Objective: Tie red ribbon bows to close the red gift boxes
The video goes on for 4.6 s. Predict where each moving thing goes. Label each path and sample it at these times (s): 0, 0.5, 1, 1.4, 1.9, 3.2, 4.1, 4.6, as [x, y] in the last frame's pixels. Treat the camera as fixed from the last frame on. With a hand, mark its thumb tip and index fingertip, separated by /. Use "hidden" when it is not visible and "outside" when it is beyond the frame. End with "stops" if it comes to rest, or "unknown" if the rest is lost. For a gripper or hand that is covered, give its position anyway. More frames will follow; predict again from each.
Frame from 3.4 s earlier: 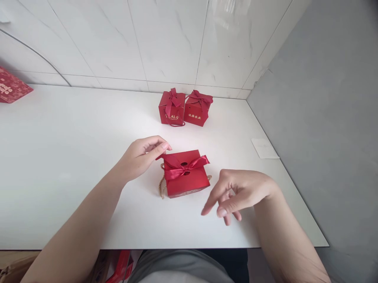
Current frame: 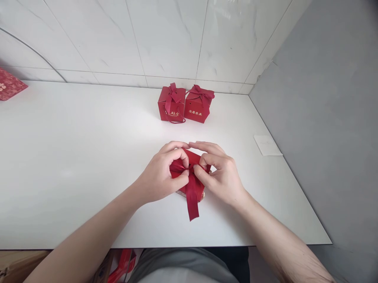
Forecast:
red gift box with ribbon bow and gold cord handles: [191, 175] [191, 175] [189, 174] [190, 174] [189, 173] [191, 174] [189, 172] [193, 167]
left hand: [185, 171]/[185, 171] [185, 171]/[184, 170] [185, 170]/[184, 170] [184, 169]/[183, 169] [184, 169]/[184, 169] [184, 166]/[185, 171] [175, 168]/[181, 159] [171, 168]/[174, 154]
right hand: [198, 167]/[206, 178] [197, 166]/[203, 179] [198, 163]/[201, 165] [198, 171]/[200, 171] [200, 164]/[198, 165] [197, 169]/[197, 166] [195, 164]/[196, 170] [200, 156]/[194, 149]

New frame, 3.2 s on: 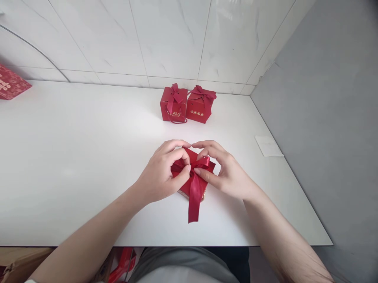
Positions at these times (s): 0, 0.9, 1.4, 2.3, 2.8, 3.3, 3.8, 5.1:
red gift box with ribbon bow and gold cord handles: [193, 174] [191, 172] [194, 167] [195, 166] [196, 167] [195, 168] [195, 167] [198, 169]
left hand: [186, 166]/[187, 170] [177, 167]/[183, 159] [173, 168]/[176, 154] [179, 171]/[171, 185] [182, 169]/[183, 165] [188, 163]/[184, 168] [185, 162]/[177, 180] [188, 163]/[187, 170]
right hand: [199, 169]/[198, 166] [197, 164]/[197, 169] [202, 156]/[195, 149] [201, 156]/[198, 156] [202, 160]/[197, 151] [200, 163]/[200, 164] [200, 161]/[199, 164] [206, 167]/[208, 166]

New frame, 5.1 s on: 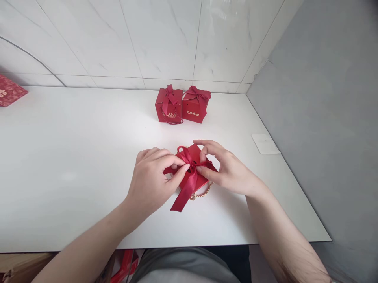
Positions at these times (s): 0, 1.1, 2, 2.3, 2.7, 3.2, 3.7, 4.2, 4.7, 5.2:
left hand: [183, 165]/[182, 172] [184, 169]/[185, 171] [182, 167]/[184, 170] [186, 163]/[185, 174] [185, 164]/[180, 182] [186, 169]/[191, 167] [185, 167]/[186, 175] [185, 170]/[185, 175] [183, 164]/[182, 174] [183, 166]/[176, 181]
right hand: [200, 168]/[203, 167] [203, 164]/[203, 164] [200, 169]/[199, 170] [199, 167]/[200, 170] [198, 166]/[200, 171] [204, 158]/[196, 154] [201, 165]/[205, 168] [201, 166]/[196, 164] [203, 162]/[198, 164] [201, 158]/[197, 151]

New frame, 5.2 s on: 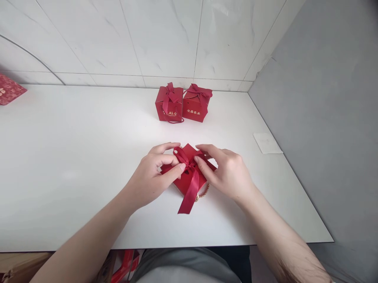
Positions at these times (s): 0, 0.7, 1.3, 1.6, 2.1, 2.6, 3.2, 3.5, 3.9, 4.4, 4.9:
left hand: [183, 165]/[176, 181] [175, 166]/[175, 151] [182, 167]/[186, 173] [182, 165]/[185, 166] [182, 167]/[186, 167] [183, 168]/[186, 169] [175, 162]/[176, 164] [170, 158]/[173, 162] [166, 155]/[174, 159] [163, 159]/[171, 159] [175, 159]/[177, 162]
right hand: [202, 158]/[198, 150] [208, 156]/[198, 149] [210, 155]/[198, 152] [206, 155]/[197, 145] [195, 162]/[195, 163] [197, 164]/[196, 166] [207, 156]/[194, 150] [209, 155]/[197, 146] [211, 155]/[198, 147] [211, 155]/[198, 149] [209, 157]/[196, 152]

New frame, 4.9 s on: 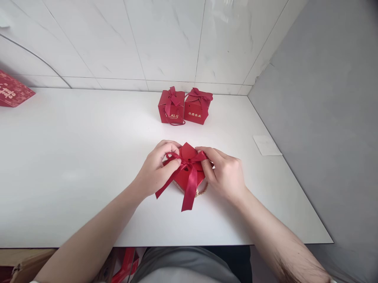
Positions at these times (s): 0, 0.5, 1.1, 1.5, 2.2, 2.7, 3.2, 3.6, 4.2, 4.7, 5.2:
red gift box with ribbon bow and gold cord handles: [188, 167] [188, 167] [189, 166] [191, 163] [190, 162] [190, 162] [190, 164] [189, 167] [187, 169] [183, 161] [184, 148]
left hand: [177, 159]/[179, 162] [170, 155]/[179, 159] [166, 155]/[157, 168] [168, 152]/[178, 156] [167, 155]/[159, 166] [165, 155]/[158, 167] [167, 153]/[166, 159] [188, 172]/[199, 161] [162, 161]/[175, 162] [172, 167]/[180, 157] [165, 143]/[175, 127]
right hand: [210, 157]/[197, 153] [210, 157]/[198, 153] [209, 155]/[200, 152] [212, 151]/[202, 147] [210, 151]/[205, 161] [210, 151]/[207, 162] [207, 150]/[211, 162] [202, 148]/[209, 165] [199, 154]/[193, 153] [203, 170]/[191, 146] [202, 160]/[197, 130]

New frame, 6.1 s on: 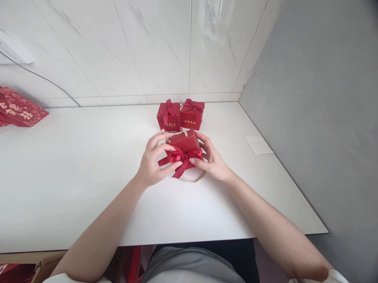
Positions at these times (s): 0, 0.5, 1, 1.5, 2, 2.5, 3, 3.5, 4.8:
red gift box with ribbon bow and gold cord handles: [184, 153] [182, 155] [178, 162] [182, 164] [183, 164] [183, 164] [184, 165] [184, 169] [185, 169]
left hand: [179, 161]/[176, 154] [175, 155]/[172, 156] [170, 148]/[165, 152] [181, 159]/[178, 158] [180, 157]/[180, 158] [180, 157]/[180, 158] [181, 160]/[183, 159] [177, 163]/[180, 167] [179, 162]/[181, 166]
right hand: [191, 159]/[193, 133] [188, 166]/[190, 135] [198, 147]/[194, 143] [177, 181]/[168, 181] [176, 178]/[174, 184] [175, 183]/[173, 189] [196, 150]/[196, 144] [193, 164]/[192, 165] [196, 163]/[190, 165]

